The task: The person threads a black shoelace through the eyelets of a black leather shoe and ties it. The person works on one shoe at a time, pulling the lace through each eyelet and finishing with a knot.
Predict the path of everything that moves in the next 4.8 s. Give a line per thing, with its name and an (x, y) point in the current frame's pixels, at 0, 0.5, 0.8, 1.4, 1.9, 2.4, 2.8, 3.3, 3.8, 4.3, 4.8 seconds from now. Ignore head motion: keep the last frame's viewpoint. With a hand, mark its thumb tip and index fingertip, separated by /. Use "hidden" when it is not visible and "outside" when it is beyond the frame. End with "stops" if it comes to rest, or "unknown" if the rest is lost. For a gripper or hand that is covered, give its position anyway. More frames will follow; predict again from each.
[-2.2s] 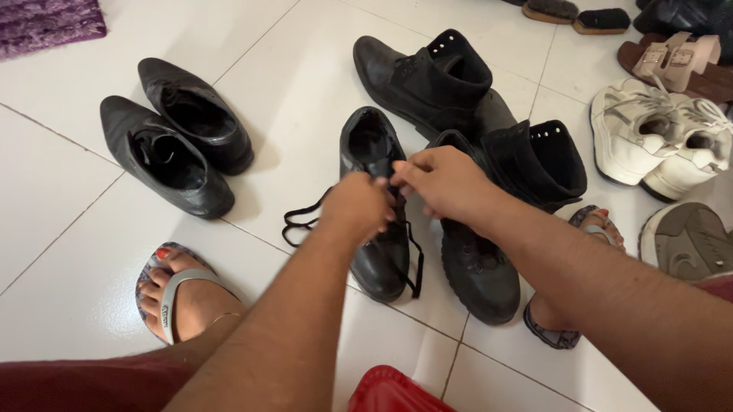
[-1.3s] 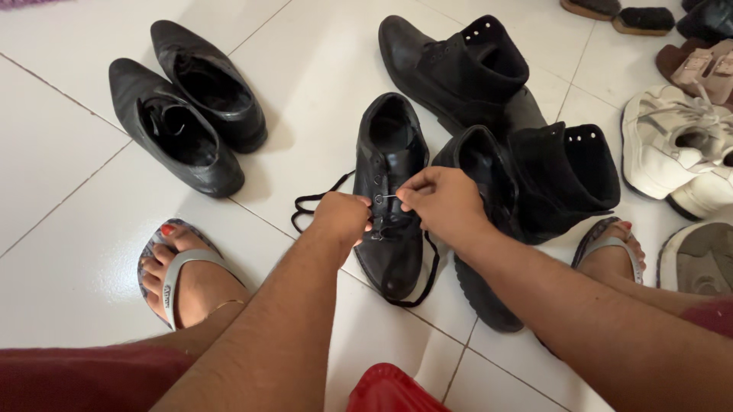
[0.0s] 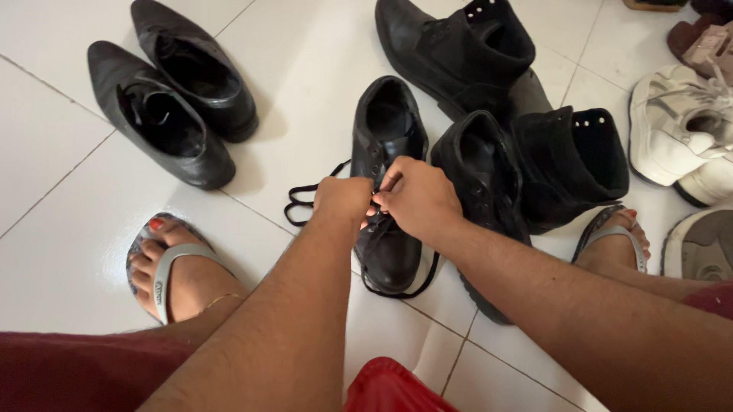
black leather lace-up shoe: (388, 185) (387, 192) (387, 192) (387, 192) (380, 192) (382, 193) (384, 192) (386, 202) (393, 209) (383, 206) (383, 206)
black shoelace: (379, 215) (373, 210) (379, 175) (365, 193) (364, 187) (375, 188) (378, 189) (368, 205) (379, 206) (383, 204) (371, 200)
left hand: (367, 186)/(371, 197) (333, 134)/(318, 157) (371, 80)/(376, 105) (334, 120)/(351, 118) (330, 103)/(339, 108) (350, 119)/(365, 127) (354, 132)/(370, 136) (335, 145)/(348, 151) (325, 164)/(336, 170) (297, 131)/(307, 136) (317, 215)/(314, 200)
right hand: (380, 199)/(388, 195) (400, 161)/(401, 164) (388, 153)/(377, 142) (354, 254)/(340, 230) (349, 262)/(356, 237) (366, 255)/(376, 242) (348, 245)/(345, 242) (358, 269)/(363, 267) (399, 280)/(410, 295) (437, 256)/(452, 265) (421, 184)/(415, 176)

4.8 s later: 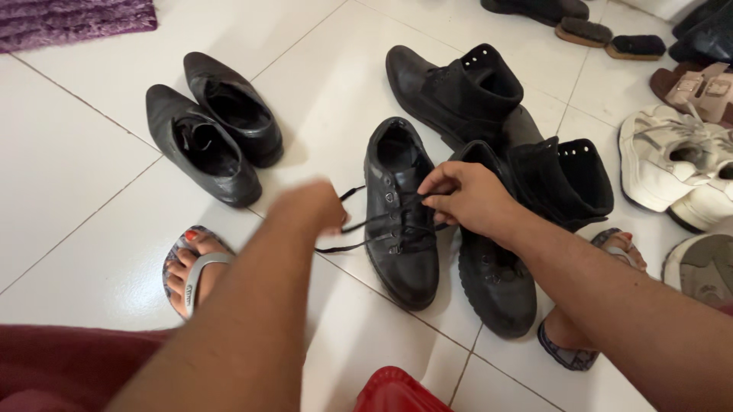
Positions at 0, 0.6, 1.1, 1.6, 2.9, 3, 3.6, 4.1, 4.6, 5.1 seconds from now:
black shoelace: (384, 217) (376, 197) (367, 198) (386, 225) (366, 217) (365, 217) (366, 214) (373, 222) (385, 210) (405, 205)
left hand: (336, 231)/(332, 218) (281, 114)/(296, 109) (284, 104)/(303, 103) (386, 248)/(362, 229) (300, 198)/(279, 188) (318, 198)/(307, 189) (341, 249)/(329, 232) (377, 191)/(365, 218) (427, 137)/(412, 178) (378, 190)/(365, 231)
right hand: (429, 202)/(424, 195) (438, 195)/(433, 194) (412, 232)/(410, 212) (419, 222)/(423, 218) (422, 217)/(409, 196) (424, 219)/(412, 199) (416, 218)/(409, 205) (422, 209)/(413, 206) (392, 198)/(392, 196) (501, 145)/(499, 144)

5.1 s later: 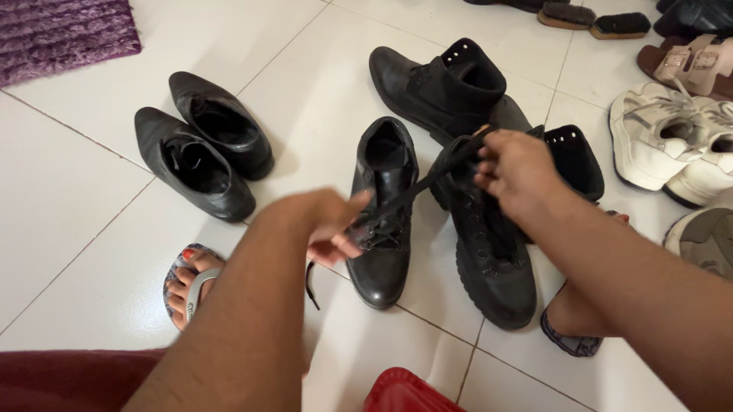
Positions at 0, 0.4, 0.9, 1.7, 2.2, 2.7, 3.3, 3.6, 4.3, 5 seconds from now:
black shoelace: (395, 206) (414, 207) (394, 189) (352, 196) (334, 231) (396, 226) (403, 218) (405, 219) (406, 219) (409, 184)
left hand: (365, 193)/(356, 236) (411, 140)/(428, 184) (394, 134)/(381, 129) (306, 67)/(308, 69) (332, 92)/(333, 105) (393, 208)/(380, 208) (403, 209)/(392, 210) (399, 207)/(391, 206) (406, 212)/(396, 215) (416, 168)/(407, 166)
right hand: (487, 139)/(484, 138) (442, 140)/(446, 160) (399, 154)/(409, 163) (353, 245)/(359, 267) (330, 292)/(330, 289) (423, 214)/(415, 214) (423, 208)/(414, 207) (421, 210)/(416, 207) (416, 216)/(415, 217) (448, 126)/(445, 128)

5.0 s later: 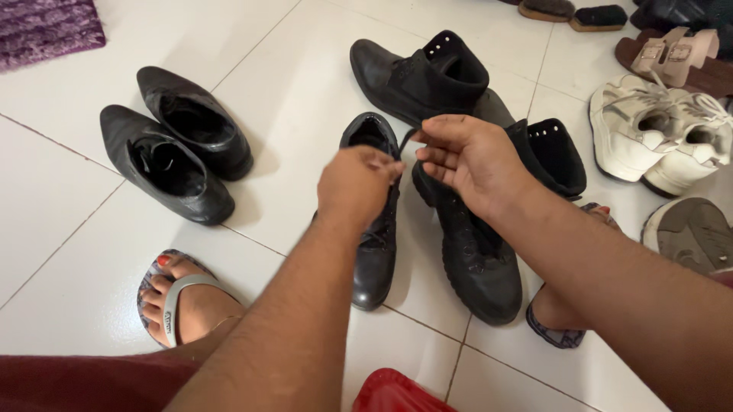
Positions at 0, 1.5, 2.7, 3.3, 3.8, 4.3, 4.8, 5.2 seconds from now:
black shoelace: (395, 183) (390, 207) (380, 214) (385, 219) stops
left hand: (402, 167)/(392, 165) (385, 175)/(378, 180) (332, 217)/(320, 215) (378, 249)/(341, 217) (370, 247)/(340, 222) (373, 250)/(335, 224) (382, 249)/(342, 228) (382, 247)/(335, 233)
right hand: (434, 124)/(430, 126) (419, 181)/(415, 179) (430, 210)/(422, 208) (388, 250)/(413, 249) (380, 250)/(413, 222) (390, 246)/(409, 227) (390, 246)/(414, 226) (396, 244)/(414, 225)

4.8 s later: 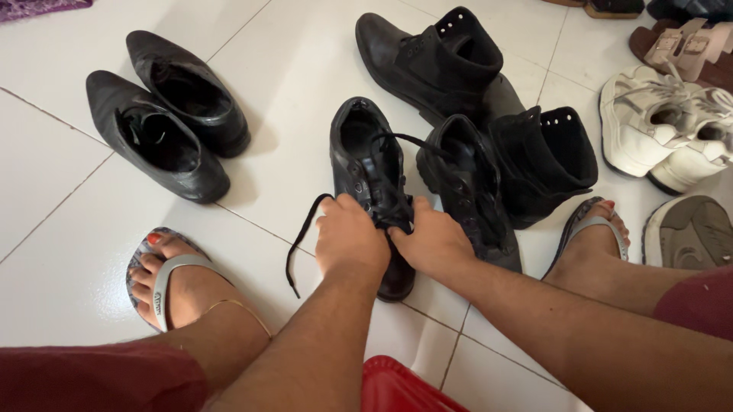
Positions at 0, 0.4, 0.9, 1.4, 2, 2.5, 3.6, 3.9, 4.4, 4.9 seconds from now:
left hand: (382, 236)/(342, 214) (383, 235)/(335, 218) (382, 230)/(336, 217) (374, 232)/(339, 219) (326, 212)/(315, 210) (338, 211)/(322, 211) (371, 233)/(362, 224) (371, 236)/(365, 225) (385, 232)/(383, 222) (369, 221)/(369, 221)
right hand: (391, 233)/(416, 214) (397, 232)/(416, 213) (394, 230)/(418, 223) (394, 231)/(409, 221) (447, 186)/(440, 190) (443, 193)/(460, 171) (401, 225)/(408, 218) (397, 223)/(407, 216) (400, 218)/(409, 214) (415, 193)/(417, 203)

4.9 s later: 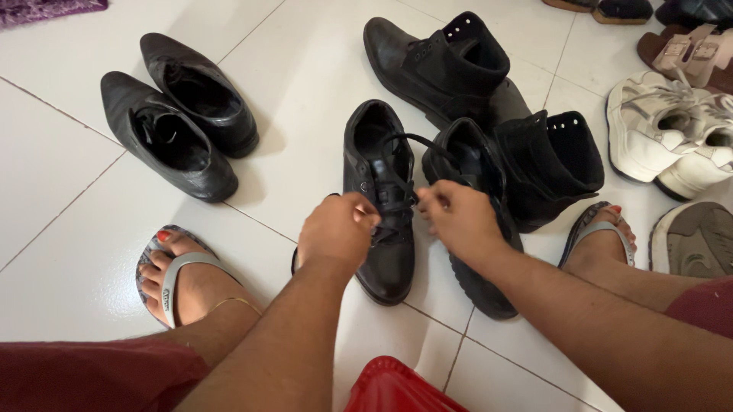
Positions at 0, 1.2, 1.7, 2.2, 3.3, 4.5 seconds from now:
left hand: (373, 221)/(373, 221) (344, 205)/(328, 196) (377, 232)/(359, 210) (370, 220)/(362, 216) (339, 209)/(330, 202) (324, 164)/(328, 202)
right hand: (419, 194)/(420, 204) (424, 204)/(427, 193) (400, 230)/(401, 225) (419, 212)/(421, 201) (425, 206)/(425, 199) (411, 163)/(414, 173)

